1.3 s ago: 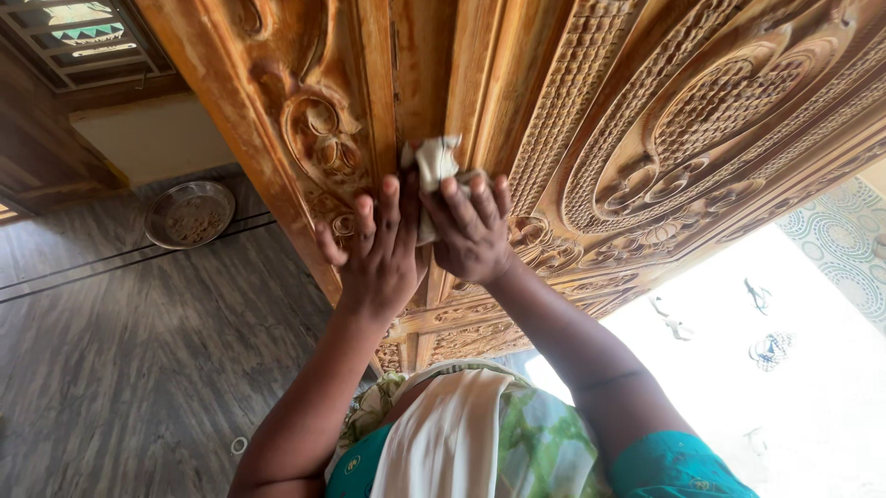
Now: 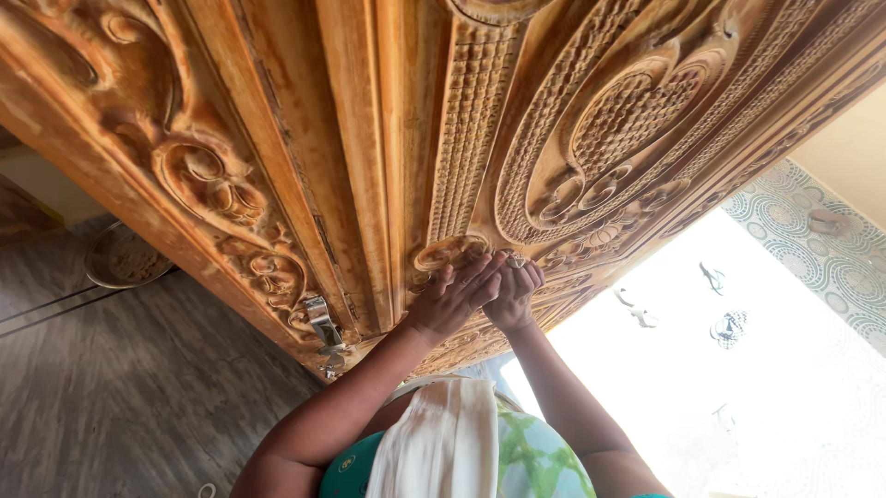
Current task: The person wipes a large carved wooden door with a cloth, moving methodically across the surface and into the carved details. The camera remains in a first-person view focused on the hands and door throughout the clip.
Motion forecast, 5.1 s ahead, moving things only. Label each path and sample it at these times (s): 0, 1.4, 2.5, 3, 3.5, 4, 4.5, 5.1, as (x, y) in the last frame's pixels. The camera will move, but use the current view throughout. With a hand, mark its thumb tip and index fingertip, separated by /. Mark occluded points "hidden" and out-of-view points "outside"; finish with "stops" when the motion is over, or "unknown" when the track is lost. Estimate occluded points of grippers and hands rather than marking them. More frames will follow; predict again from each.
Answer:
off-white wiping cloth: (514, 263) (453, 314) (753, 257) (839, 100) (652, 223) outside (817, 67) (615, 62)
left hand: (486, 285)/(500, 264) (406, 351)/(424, 326) (728, 267)/(763, 240) (772, 141)/(838, 98) (626, 242)/(660, 212) outside (751, 119)/(787, 73) (588, 113)/(592, 60)
right hand: (491, 273)/(502, 260) (425, 348)/(418, 334) (721, 249)/(750, 253) (787, 136)/(826, 119) (648, 222)/(682, 207) outside (745, 103)/(795, 88) (577, 93)/(605, 62)

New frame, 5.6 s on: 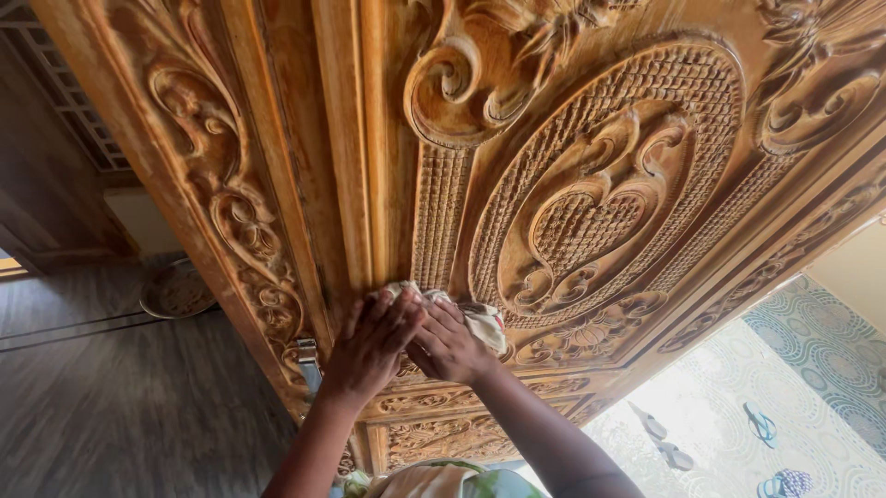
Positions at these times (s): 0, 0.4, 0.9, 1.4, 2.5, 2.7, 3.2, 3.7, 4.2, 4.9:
off-white wiping cloth: (450, 310) (478, 310) (261, 288) (186, 288) (261, 293) (298, 345) (246, 214) (216, 298) (197, 363) (285, 257)
left hand: (406, 336)/(420, 305) (442, 328)/(458, 299) (249, 318)/(238, 286) (176, 323)/(148, 290) (264, 318)/(230, 292) (298, 371)/(297, 348) (223, 275)/(174, 206) (204, 334)/(147, 280) (148, 457)/(175, 312) (246, 336)/(238, 289)
right hand: (404, 341)/(407, 310) (479, 318)/(499, 294) (272, 328)/(262, 290) (197, 341)/(185, 292) (265, 309)/(257, 312) (270, 346)/(263, 336) (256, 238)/(274, 192) (246, 315)/(239, 284) (258, 359)/(256, 293) (254, 304)/(290, 268)

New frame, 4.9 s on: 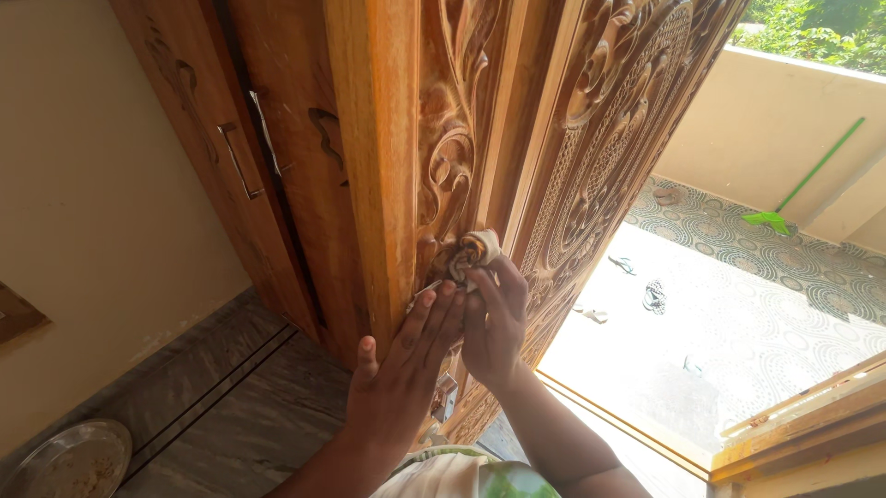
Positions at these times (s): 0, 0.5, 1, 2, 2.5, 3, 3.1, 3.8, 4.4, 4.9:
off-white wiping cloth: (471, 259) (520, 77) (492, 283) (494, 202) (460, 310) (439, 266) (444, 295) (559, 172) (518, 280) (529, 241)
left hand: (442, 347)/(455, 298) (499, 224)/(505, 159) (476, 348)/(480, 299) (492, 300)/(471, 232) (462, 372)/(447, 323) (430, 353)/(412, 306) (431, 374)/(413, 332) (568, 261)/(536, 181) (536, 353)/(509, 293) (561, 320)/(535, 256)
right hand: (468, 306)/(476, 266) (543, 234)/(536, 101) (458, 333)/(482, 277) (421, 287)/(452, 221) (413, 370)/(435, 317) (397, 343)/(420, 289) (399, 368)/(415, 317) (537, 237)/(552, 185) (512, 329)/(512, 281) (499, 279)/(511, 247)

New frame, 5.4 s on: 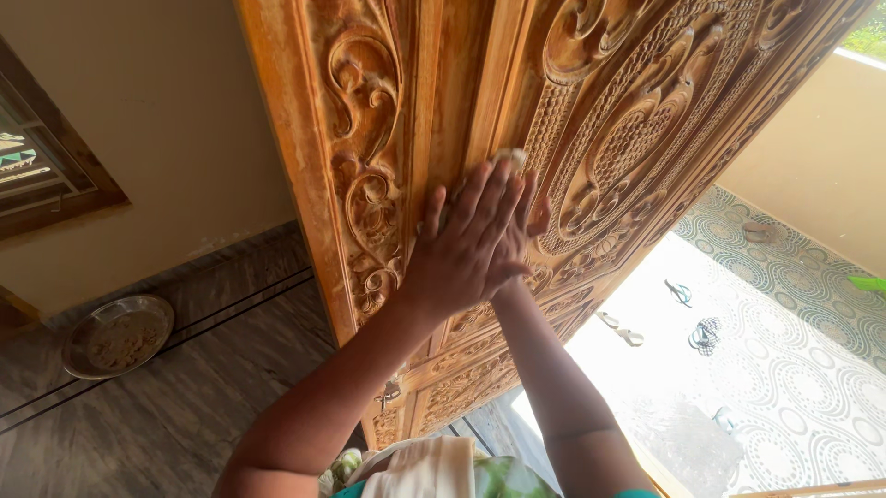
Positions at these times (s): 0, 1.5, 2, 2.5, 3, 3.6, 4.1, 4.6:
off-white wiping cloth: (509, 163) (476, 271) (548, 104) (501, 270) (551, 131) (525, 283) (636, 216) (744, 117)
left hand: (524, 265)/(511, 187) (487, 326)/(477, 273) (578, 157)/(545, 111) (534, 310)/(514, 266) (568, 227)/(541, 164) (538, 331)/(527, 290) (621, 274)/(626, 233) (701, 176)/(747, 135)
right hand: (461, 220)/(483, 179) (434, 273)/(456, 251) (524, 153)/(543, 123) (504, 282)/(511, 265) (540, 180)/(546, 150) (514, 297)/(525, 289) (609, 234)/(621, 228) (722, 141)/(739, 120)

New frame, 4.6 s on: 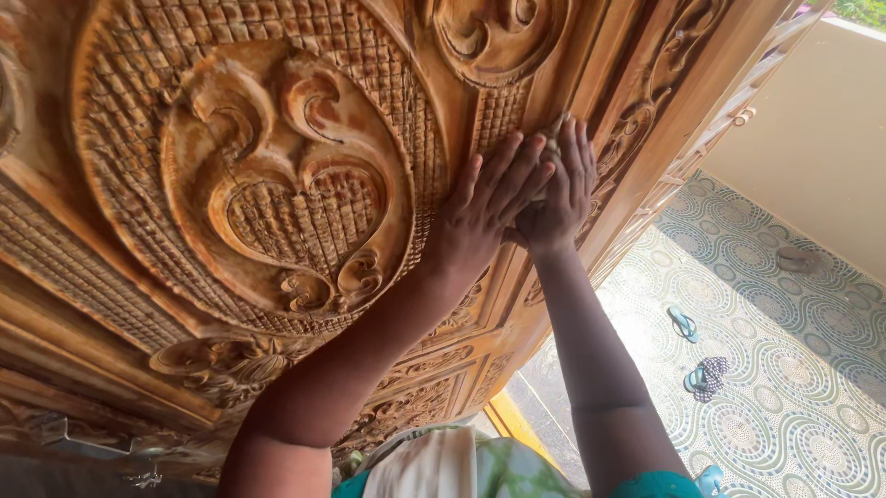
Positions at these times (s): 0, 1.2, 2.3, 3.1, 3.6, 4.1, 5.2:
off-white wiping cloth: (552, 145) (535, 185) (219, 382) (251, 306) (252, 227) (419, 198) (211, 297)
left hand: (516, 218)/(546, 170) (533, 268)/(517, 198) (223, 408)/(200, 354) (258, 378)/(249, 334) (274, 303)/(251, 257) (415, 254)/(427, 227) (204, 339)/(199, 315)
right hand: (524, 176)/(547, 149) (512, 207)/(537, 184) (239, 405)/(245, 367) (252, 339)/(249, 305) (247, 290)/(236, 244) (417, 225)/(426, 205) (232, 348)/(203, 332)

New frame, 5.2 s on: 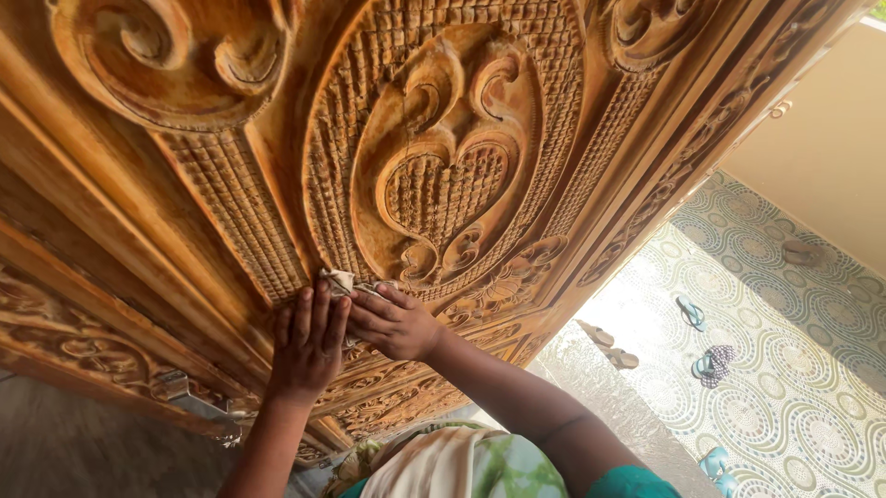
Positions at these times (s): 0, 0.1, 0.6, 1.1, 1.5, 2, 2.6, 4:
off-white wiping cloth: (343, 285) (376, 299) (568, 243) (696, 190) (581, 307) (465, 367) (326, 444) (721, 137)
left hand: (340, 326)/(343, 302) (369, 333)/(380, 308) (566, 251)/(597, 221) (696, 235)/(713, 184) (577, 333)/(587, 305) (446, 405)/(455, 376) (315, 470)/(328, 443) (713, 197)/(738, 147)
right hand: (368, 331)/(343, 319) (392, 334)/(374, 323) (559, 247)/(562, 230) (660, 202)/(681, 184) (570, 328)/(572, 305) (459, 398)/(448, 389) (348, 465)/(325, 465) (704, 153)/(744, 131)

